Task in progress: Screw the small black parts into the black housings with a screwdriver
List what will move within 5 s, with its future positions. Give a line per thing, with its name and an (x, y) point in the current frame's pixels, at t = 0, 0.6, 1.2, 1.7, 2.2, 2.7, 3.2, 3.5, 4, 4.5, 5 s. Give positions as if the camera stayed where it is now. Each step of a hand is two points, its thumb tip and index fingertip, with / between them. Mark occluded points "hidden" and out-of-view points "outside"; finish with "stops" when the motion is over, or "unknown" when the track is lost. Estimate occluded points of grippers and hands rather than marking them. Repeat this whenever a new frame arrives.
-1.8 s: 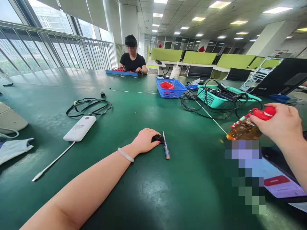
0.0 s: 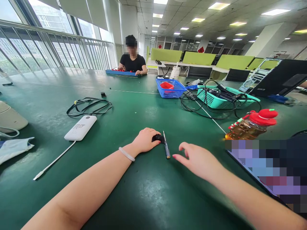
small screwdriver: (166, 146) (173, 134) (166, 144) (165, 146) (162, 150) (173, 140) (169, 146) stops
right hand: (176, 151)/(182, 151) (179, 136)/(177, 135) (172, 151)/(166, 148) (170, 152)/(166, 150) (164, 157)/(161, 157) (172, 141)/(172, 140) (169, 148)/(166, 149) (171, 148)/(167, 149) stops

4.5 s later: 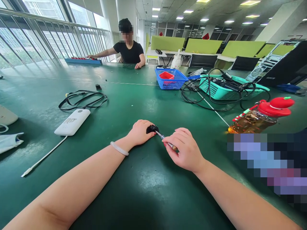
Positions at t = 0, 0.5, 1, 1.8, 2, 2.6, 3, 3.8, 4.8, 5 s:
small screwdriver: (166, 141) (166, 141) (166, 140) (168, 140) (168, 139) (171, 131) (169, 134) (174, 130) (177, 131) (175, 134)
left hand: (155, 133)/(155, 128) (154, 133)/(154, 127) (154, 133)/(153, 127) (155, 133)/(153, 128) (155, 133)/(154, 127) (155, 133)/(154, 127) (155, 133)/(154, 127) (156, 134)/(155, 129) (157, 138)/(157, 130) (157, 139)/(158, 130)
right hand: (167, 143)/(163, 144) (168, 142)/(163, 144) (168, 142)/(164, 144) (169, 141)/(165, 143) (169, 140)/(166, 141) (172, 131)/(170, 131) (171, 135)/(169, 135) (175, 128)/(174, 130) (179, 128)/(177, 131) (176, 132)/(175, 134)

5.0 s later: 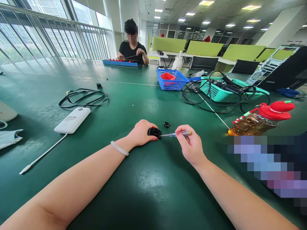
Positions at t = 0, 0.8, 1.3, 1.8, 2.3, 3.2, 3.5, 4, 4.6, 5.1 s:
small screwdriver: (175, 134) (169, 139) (172, 135) (182, 125) (183, 124) (178, 132) (177, 133) (180, 130) (177, 131) (176, 131)
black plastic housing: (154, 133) (155, 134) (156, 135) (156, 133) (156, 133) (155, 136) (155, 137) (132, 152) (54, 157) (55, 149)
left hand: (157, 139)/(158, 131) (159, 143)/(159, 132) (159, 141)/(159, 132) (156, 127)/(158, 119) (150, 127)/(150, 126) (162, 143)/(164, 125) (160, 143)/(166, 136) (133, 160)/(142, 148) (57, 159)/(63, 144) (62, 146)/(64, 142)
right hand: (177, 132)/(176, 134) (168, 138)/(167, 140) (172, 133)/(171, 136) (185, 126)/(182, 127) (185, 122)/(184, 124) (185, 126)/(182, 129) (185, 126)/(182, 127) (188, 125)/(186, 126) (185, 125)/(183, 127) (183, 123)/(182, 128)

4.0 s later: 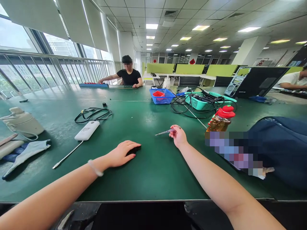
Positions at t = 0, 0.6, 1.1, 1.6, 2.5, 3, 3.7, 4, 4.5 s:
small screwdriver: (167, 132) (165, 132) (165, 132) (164, 133) (162, 134) stops
black plastic housing: (134, 150) (76, 157) (77, 151) (73, 156) (74, 156) (72, 159) (76, 155) (76, 155) (81, 153)
left hand: (134, 154)/(141, 146) (80, 157)/(82, 148) (84, 148)/(83, 146) (64, 152)/(60, 152) (76, 152)/(75, 151) (63, 168)/(61, 160) (78, 156)/(78, 149) (78, 154)/(79, 149) unknown
right hand: (172, 127)/(172, 128) (170, 127)/(170, 129) (169, 126)/(169, 130) (167, 125)/(167, 130) (165, 126)/(166, 131) stops

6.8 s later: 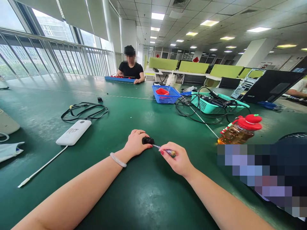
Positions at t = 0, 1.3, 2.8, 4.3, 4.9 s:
small screwdriver: (164, 150) (156, 158) (158, 156) stops
right hand: (161, 151)/(159, 153) (156, 162)/(153, 163) (154, 162)/(157, 162) (156, 158)/(158, 161) (157, 156)/(158, 161)

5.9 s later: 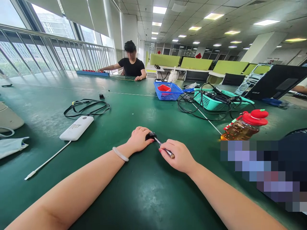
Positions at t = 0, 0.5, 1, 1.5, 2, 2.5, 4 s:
small screwdriver: (164, 147) (167, 143) (170, 136) (172, 136) (172, 137) (173, 137) (172, 142)
black plastic housing: (151, 136) (151, 137) (151, 137) (152, 141) stops
left hand: (153, 140)/(152, 134) (153, 140)/(152, 134) (153, 141)/(153, 135) (155, 144)/(156, 139) (156, 148)/(157, 142) (156, 147)/(158, 141) (156, 147)/(154, 138)
right hand: (161, 149)/(161, 153) (164, 144)/(164, 147) (171, 134)/(168, 135) (174, 133)/(172, 135) (175, 133)/(173, 135) (177, 133)/(175, 135) (170, 140)/(168, 145)

